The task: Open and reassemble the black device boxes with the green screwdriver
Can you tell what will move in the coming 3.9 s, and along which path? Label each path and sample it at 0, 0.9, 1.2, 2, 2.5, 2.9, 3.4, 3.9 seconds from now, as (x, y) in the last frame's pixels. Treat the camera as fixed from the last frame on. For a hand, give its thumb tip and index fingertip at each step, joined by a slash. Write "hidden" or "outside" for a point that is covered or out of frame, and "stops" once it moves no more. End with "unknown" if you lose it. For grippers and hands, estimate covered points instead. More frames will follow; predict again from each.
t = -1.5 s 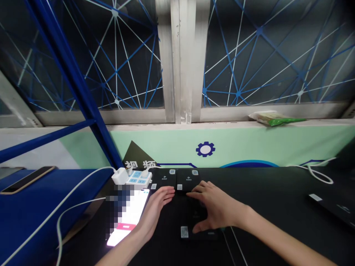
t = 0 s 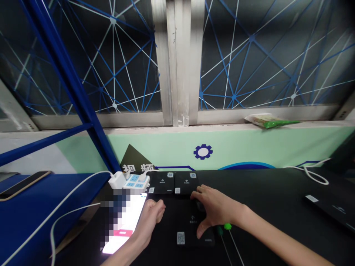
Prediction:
black device box: (194, 222) (195, 219) (195, 220) (197, 222) (193, 229) (192, 230) (192, 229) (191, 226)
left hand: (165, 201)/(149, 215) (161, 199)/(164, 185) (164, 198)/(163, 184) (159, 206)/(161, 200) (159, 208)/(159, 208) (156, 212)/(154, 210) (159, 211)/(159, 209) (161, 211)/(163, 207)
right hand: (197, 240)/(192, 203) (197, 234)/(191, 198) (199, 220)/(190, 196) (204, 232)/(192, 217) (206, 264)/(179, 222) (198, 254)/(177, 218) (196, 241)/(179, 223) (215, 206)/(212, 209)

